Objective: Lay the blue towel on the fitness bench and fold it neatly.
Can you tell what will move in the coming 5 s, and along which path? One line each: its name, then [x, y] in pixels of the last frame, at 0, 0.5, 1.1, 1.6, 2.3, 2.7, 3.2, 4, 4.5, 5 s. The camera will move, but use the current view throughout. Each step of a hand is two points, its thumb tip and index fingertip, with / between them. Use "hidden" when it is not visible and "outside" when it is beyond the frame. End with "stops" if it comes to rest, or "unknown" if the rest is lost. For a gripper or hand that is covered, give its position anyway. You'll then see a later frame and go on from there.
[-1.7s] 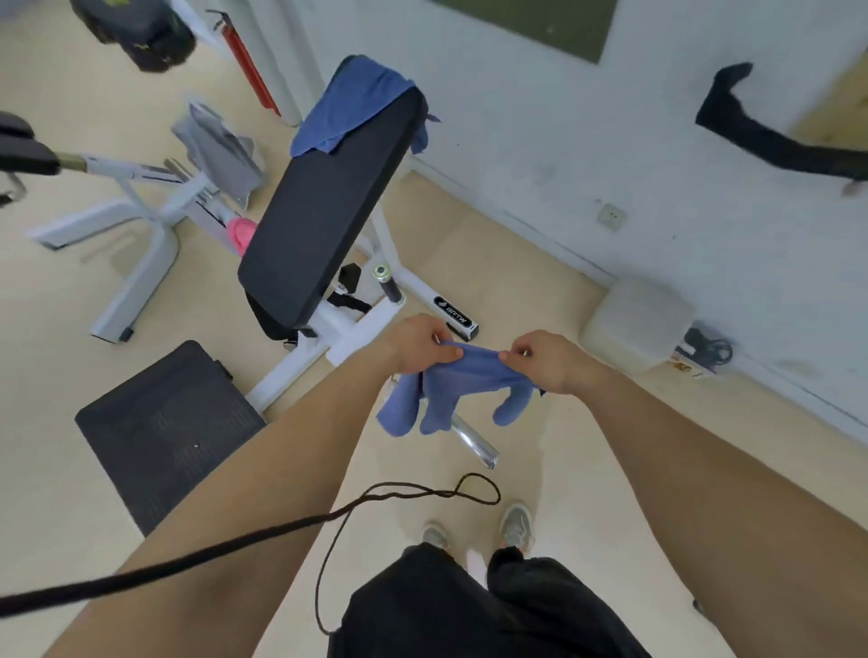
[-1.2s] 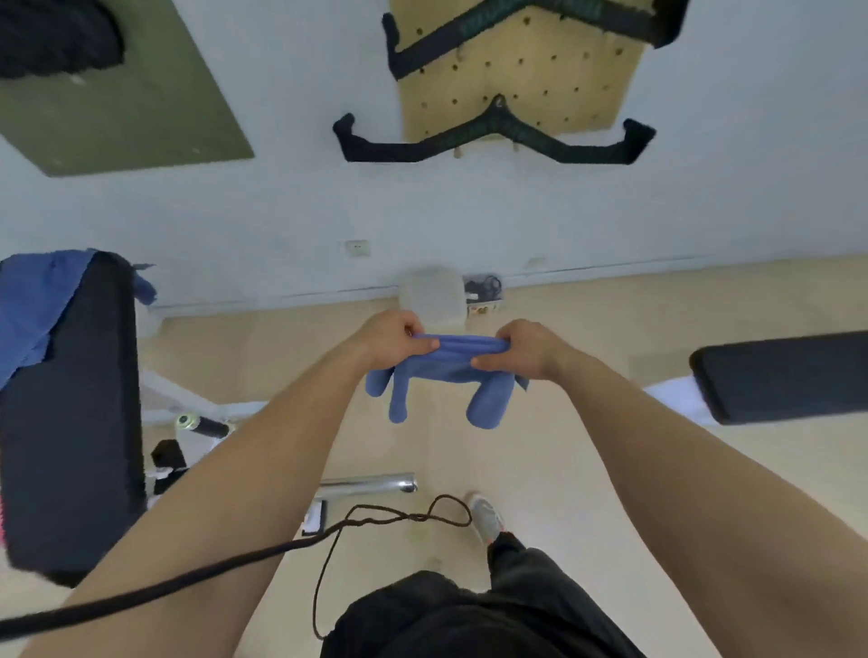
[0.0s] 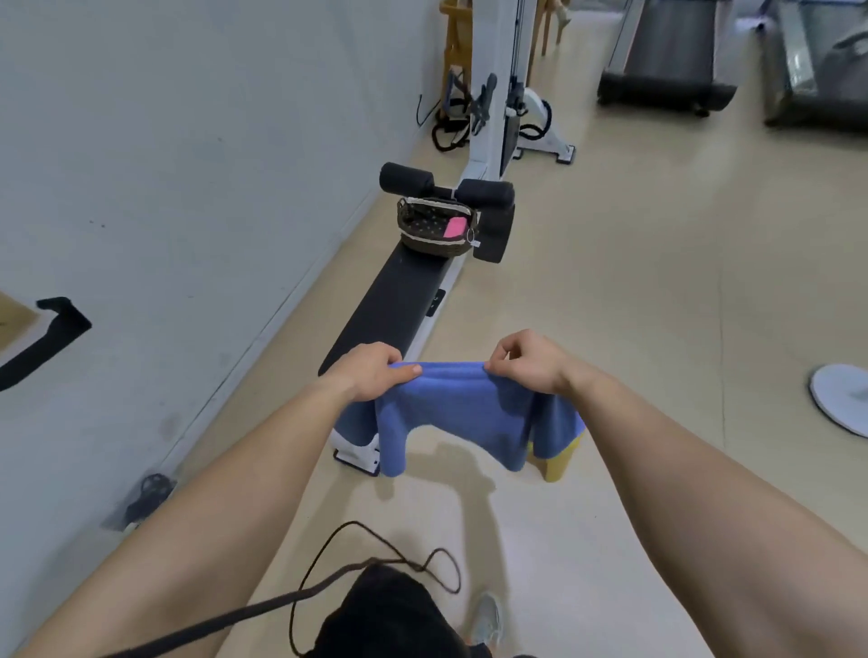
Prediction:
blue towel: [457, 406] [435, 305] [386, 217] [384, 262] [392, 326] [388, 334] [387, 328] [388, 320] [387, 328] [370, 338]
left hand: [418, 367]/[385, 379] [405, 251]/[387, 260] [338, 212]/[338, 219] [364, 278]/[362, 283] [348, 320]/[348, 331] [335, 321]/[334, 330] [367, 359]/[353, 360] [335, 359]/[316, 363] [375, 313]/[360, 310] [396, 260]/[394, 258]
right hand: [485, 365]/[498, 375] [459, 236]/[470, 242] [382, 164]/[400, 157] [396, 214]/[407, 200] [372, 275]/[383, 271] [365, 277]/[369, 275] [393, 311]/[385, 309] [383, 338]/[361, 336] [395, 293]/[386, 286] [417, 274]/[417, 272]

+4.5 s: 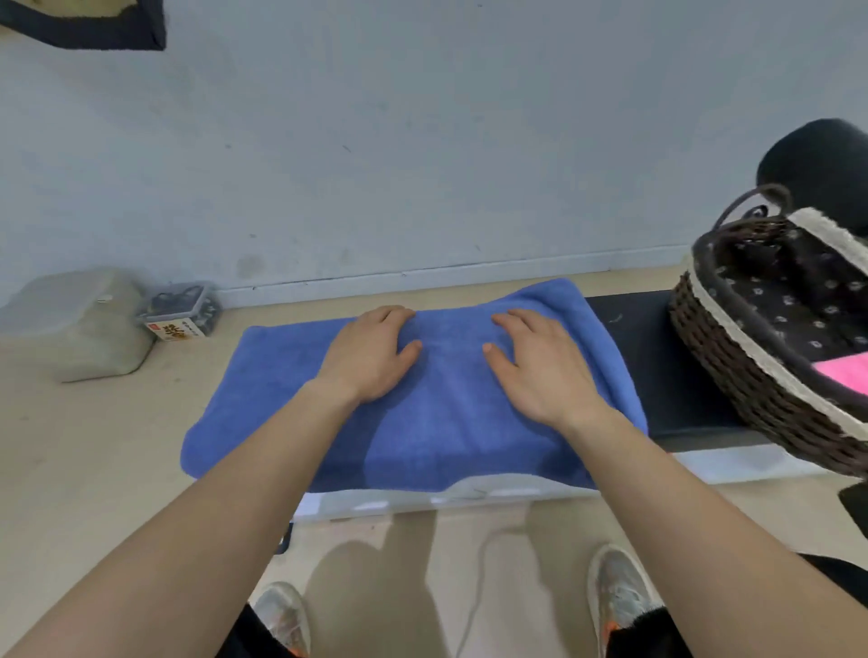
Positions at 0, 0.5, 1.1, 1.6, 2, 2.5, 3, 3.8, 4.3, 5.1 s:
blue towel: [434, 396] [393, 371] [448, 402] [472, 397] [427, 376] [451, 392] [453, 396] [403, 401] [394, 404] [435, 388]
left hand: [415, 341]/[409, 310] [597, 300]/[605, 296] [520, 321]/[524, 321] [590, 267]/[596, 236] [603, 324]/[588, 291] [440, 343]/[424, 310] [222, 412]/[213, 419] [192, 451]/[178, 460] [193, 447]/[202, 446] [238, 346]/[221, 340]
right hand: [489, 346]/[499, 317] [607, 369]/[615, 366] [607, 382]/[619, 383] [673, 358]/[679, 320] [613, 388]/[635, 349] [475, 354]/[492, 326] [271, 421]/[286, 372] [250, 433]/[251, 414] [159, 477]/[216, 470] [222, 424]/[256, 410]

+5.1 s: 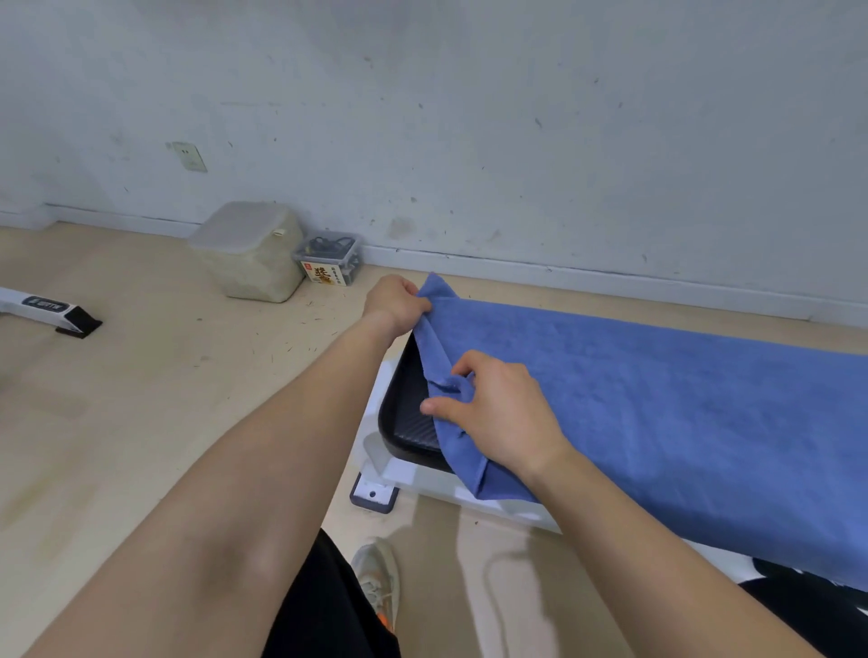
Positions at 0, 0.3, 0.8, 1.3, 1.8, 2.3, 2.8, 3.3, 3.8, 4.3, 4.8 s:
blue towel: [658, 421] [700, 431] [720, 453] [855, 471] [822, 479] [810, 470] [867, 508] outside [846, 496] [831, 479] [772, 467]
left hand: [422, 310]/[413, 300] [447, 287]/[438, 301] [620, 227]/[604, 244] outside outside outside outside outside [791, 414]/[796, 383] [660, 326]/[680, 326] [620, 332]/[621, 342]
right hand: [424, 392]/[456, 387] [509, 380]/[517, 383] [726, 429]/[745, 459] outside outside outside outside outside outside outside outside

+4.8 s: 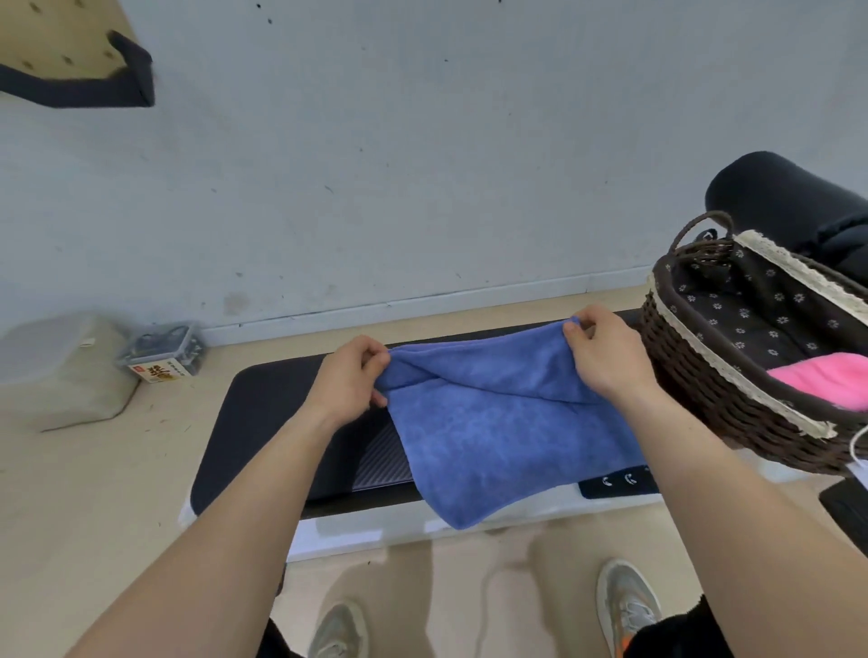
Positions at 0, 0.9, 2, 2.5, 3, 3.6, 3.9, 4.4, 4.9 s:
blue towel: [502, 418] [424, 438] [422, 404] [423, 411] [421, 410] [424, 403] [430, 406] [418, 407] [413, 407]
left hand: [381, 352]/[385, 360] [275, 332]/[280, 338] [297, 373]/[306, 373] [295, 438]/[303, 446] [320, 431]/[311, 447] [424, 390]/[417, 352] [387, 390]/[370, 353] [322, 396]/[305, 379] [341, 386]/[333, 400]
right hand: [572, 321]/[571, 332] [548, 296]/[549, 302] [537, 375]/[529, 367] [553, 431]/[544, 428] [525, 445]/[534, 446] [437, 401]/[448, 355] [469, 397]/[491, 352] [447, 405]/[449, 362] [421, 440]/[417, 399]

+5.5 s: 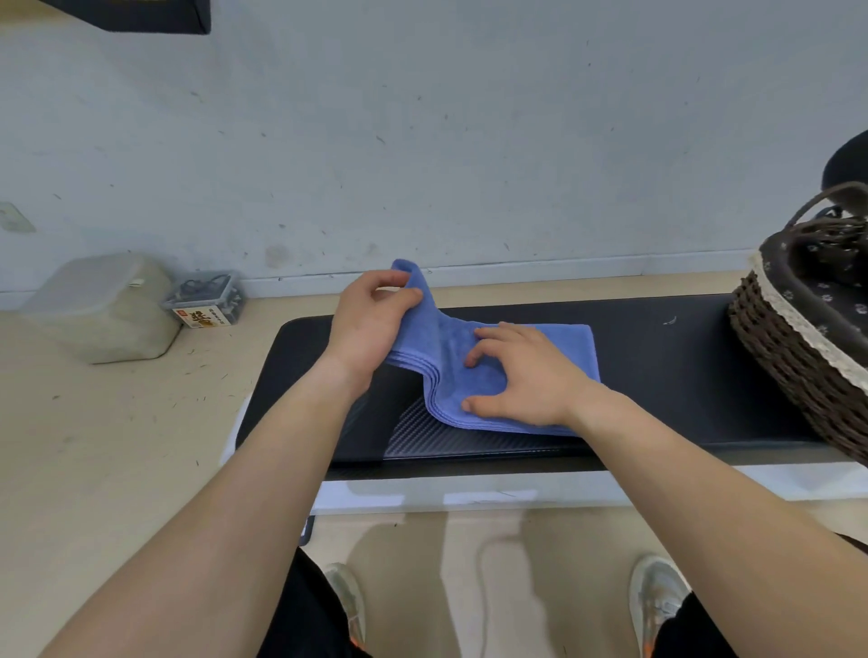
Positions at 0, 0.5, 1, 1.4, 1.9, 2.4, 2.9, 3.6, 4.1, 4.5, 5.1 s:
blue towel: [468, 372] [541, 381] [526, 363] [551, 375] [537, 375] [529, 375] [530, 375] [528, 391] [512, 391] [506, 374] [507, 375]
left hand: [417, 292]/[412, 279] [531, 324]/[531, 305] [592, 367]/[589, 353] [525, 312]/[541, 302] [525, 345]/[526, 311] [521, 333]/[516, 295] [524, 353]/[504, 308] [501, 353]/[498, 336] [480, 366]/[465, 350] [465, 342]/[458, 322] [458, 343]/[459, 327]
right hand: [464, 405]/[466, 367] [583, 398]/[582, 351] [590, 407]/[593, 353] [612, 333]/[595, 298] [553, 388]/[575, 333] [544, 356]/[557, 308] [542, 371]/[563, 323] [533, 355]/[527, 297] [544, 365]/[547, 347] [550, 352]/[552, 329] [551, 355]/[550, 333]

